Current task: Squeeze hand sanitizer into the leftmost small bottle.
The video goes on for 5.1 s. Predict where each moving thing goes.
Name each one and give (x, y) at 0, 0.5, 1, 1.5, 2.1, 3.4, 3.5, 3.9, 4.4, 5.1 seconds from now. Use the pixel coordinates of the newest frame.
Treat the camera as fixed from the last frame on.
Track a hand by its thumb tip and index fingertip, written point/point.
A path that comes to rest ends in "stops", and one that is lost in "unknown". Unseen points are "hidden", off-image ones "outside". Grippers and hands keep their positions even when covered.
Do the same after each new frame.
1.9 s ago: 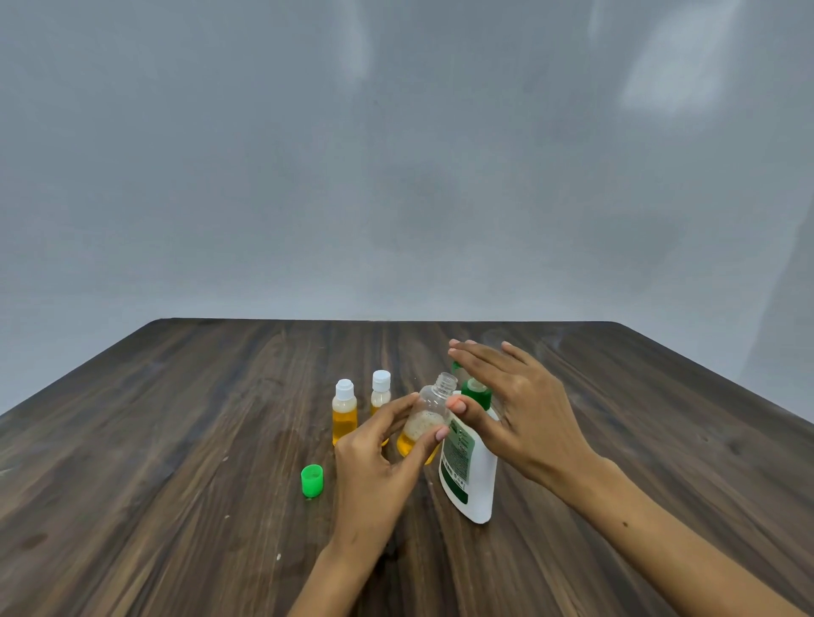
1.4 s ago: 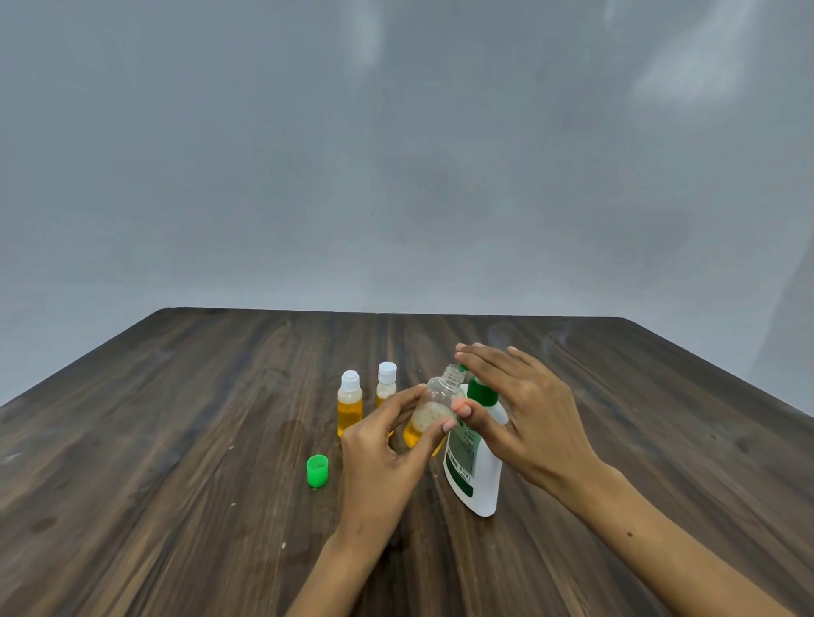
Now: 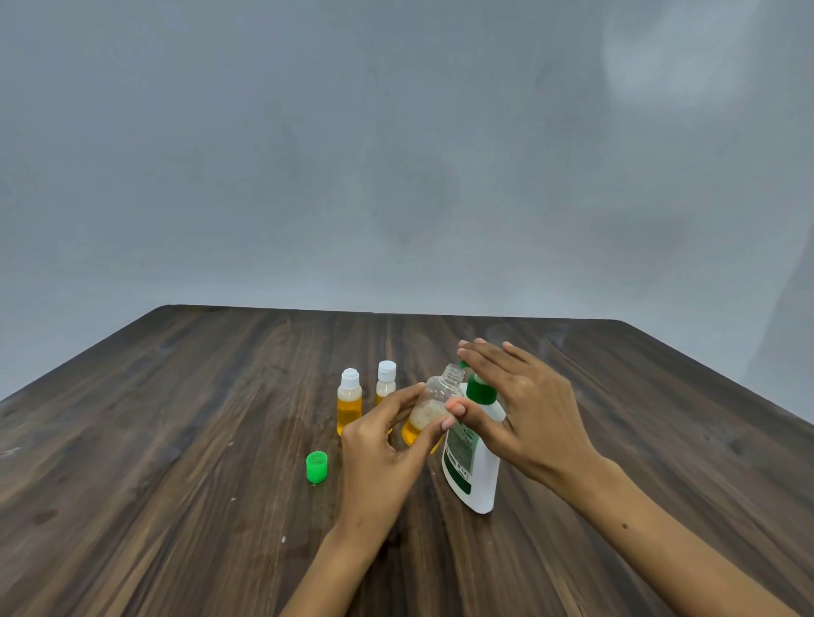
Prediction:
right hand: (446, 386)/(456, 354) (445, 380)/(454, 350) (447, 387)/(453, 356) (449, 377)/(452, 347) (452, 377)/(454, 351) (452, 378)/(455, 349) (451, 374)/(455, 336) (463, 372)/(463, 336) (467, 372)/(460, 347) (466, 369)/(459, 345)

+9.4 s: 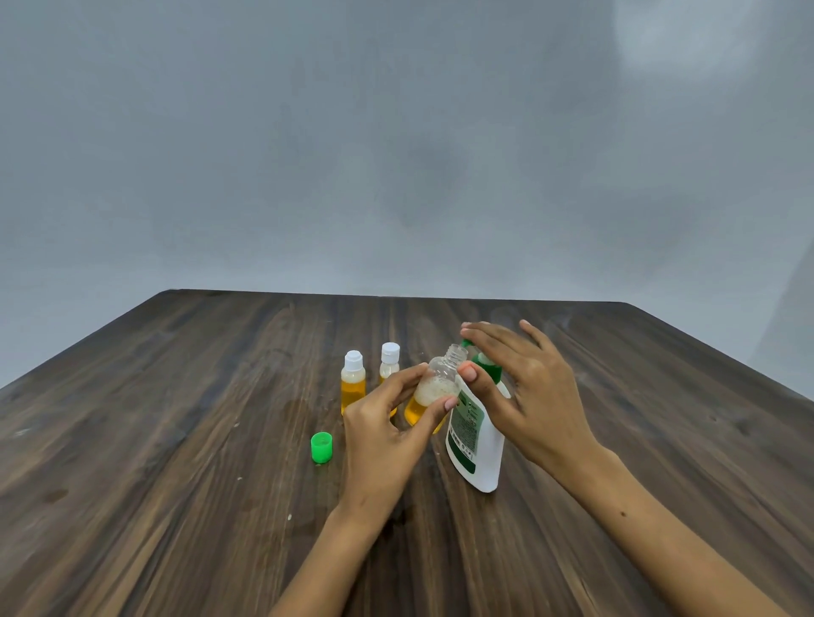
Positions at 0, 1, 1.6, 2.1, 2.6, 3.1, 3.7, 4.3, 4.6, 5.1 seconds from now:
right hand: (461, 354)/(458, 330) (461, 353)/(456, 326) (464, 349)/(456, 326) (469, 348)/(461, 320) (491, 339)/(459, 337) (502, 324)/(460, 332) (493, 332)/(463, 327) (488, 346)/(463, 330) stops

